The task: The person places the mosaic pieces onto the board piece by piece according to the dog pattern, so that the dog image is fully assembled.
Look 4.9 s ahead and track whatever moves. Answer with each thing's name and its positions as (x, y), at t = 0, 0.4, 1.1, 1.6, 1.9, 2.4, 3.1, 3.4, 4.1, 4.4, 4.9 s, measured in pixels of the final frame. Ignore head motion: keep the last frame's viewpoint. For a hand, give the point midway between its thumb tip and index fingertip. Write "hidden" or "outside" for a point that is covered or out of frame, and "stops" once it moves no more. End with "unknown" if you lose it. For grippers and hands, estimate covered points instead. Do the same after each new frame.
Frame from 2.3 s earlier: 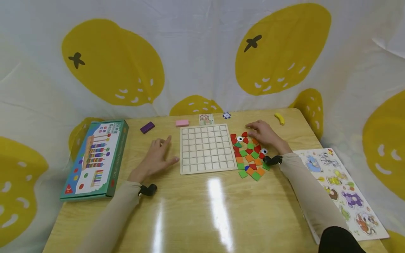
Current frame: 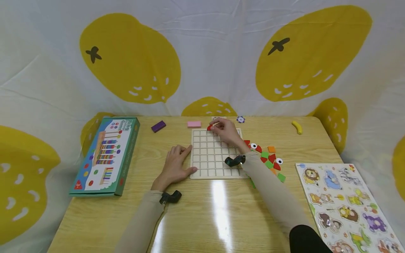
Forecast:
red quarter-circle tile: (209, 128) (203, 132) stops
orange square tile: (271, 149) (271, 149) (272, 149) (272, 149) (271, 142) (235, 125) (211, 133) stops
right hand: (211, 127) (203, 131) (242, 133) (274, 149) (271, 140) (235, 125) (210, 133) (209, 133) (210, 132) (230, 128) (262, 148)

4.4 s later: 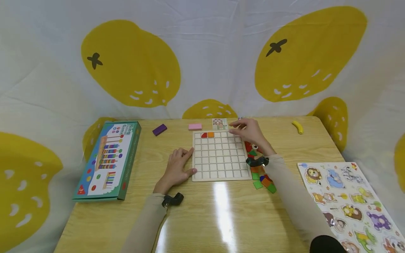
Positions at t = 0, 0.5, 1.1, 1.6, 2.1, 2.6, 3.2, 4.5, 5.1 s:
red quarter-circle tile: (260, 149) (260, 149) (264, 141) (230, 128) (218, 133) stops
red quarter-circle tile: (247, 143) (247, 143) (247, 143) (247, 143) (247, 143) (247, 143) (247, 143) (247, 130) (211, 132)
right hand: (231, 129) (263, 149) (264, 141) (230, 128) (216, 134) (214, 134) (215, 133) (244, 131) (210, 133)

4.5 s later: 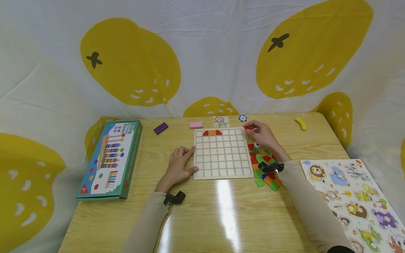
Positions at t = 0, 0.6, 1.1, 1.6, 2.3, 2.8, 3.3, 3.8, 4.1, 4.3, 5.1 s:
red quarter-circle tile: (248, 128) (212, 130) (199, 139) stops
green square tile: (269, 150) (269, 150) (269, 150) (269, 150) (269, 151) (270, 151) (247, 133) (201, 144) stops
right hand: (245, 129) (211, 131) (197, 140) (198, 139) (253, 143) (271, 151) (247, 134) (201, 144) (199, 146) (199, 146) (250, 146)

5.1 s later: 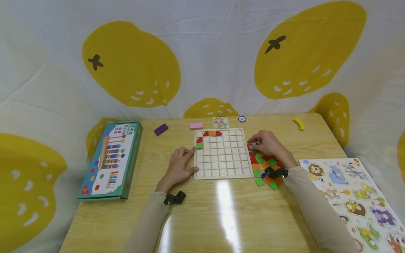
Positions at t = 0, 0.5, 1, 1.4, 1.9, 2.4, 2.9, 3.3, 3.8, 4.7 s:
red quarter-circle tile: (251, 146) (239, 137) (201, 147) (199, 151) stops
round white eye tile: (256, 144) (256, 144) (256, 144) (256, 144) (256, 144) (257, 144) (254, 138) (221, 134) (205, 139) (206, 139)
right hand: (249, 146) (240, 138) (201, 147) (199, 152) (207, 146) (256, 144) (253, 139) (221, 135) (204, 139) (220, 139)

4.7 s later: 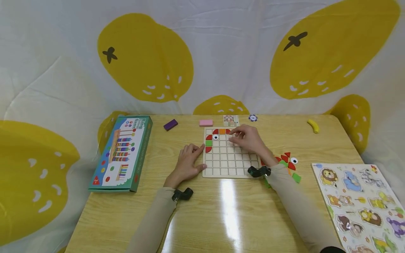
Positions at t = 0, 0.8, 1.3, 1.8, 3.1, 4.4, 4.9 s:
round white eye tile: (294, 161) (294, 160) (283, 141) (235, 132) (229, 137) stops
red triangle tile: (288, 155) (288, 155) (288, 155) (288, 155) (288, 155) (288, 155) (276, 137)
right hand: (230, 138) (294, 160) (283, 141) (236, 133) (230, 139) (291, 155) (276, 138)

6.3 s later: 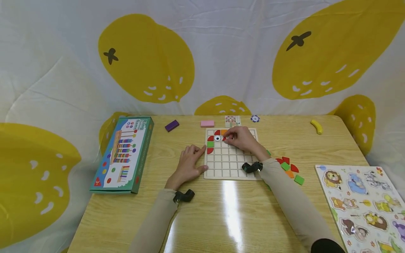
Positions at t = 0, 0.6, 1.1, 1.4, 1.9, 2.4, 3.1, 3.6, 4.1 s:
red quarter-circle tile: (266, 157) (266, 157) (266, 157) (267, 157) (271, 155) (271, 144) (238, 142) (233, 144) (233, 144)
right hand: (224, 140) (271, 149) (270, 156) (269, 158) (273, 156) (273, 146) (237, 144) (234, 145) (242, 144)

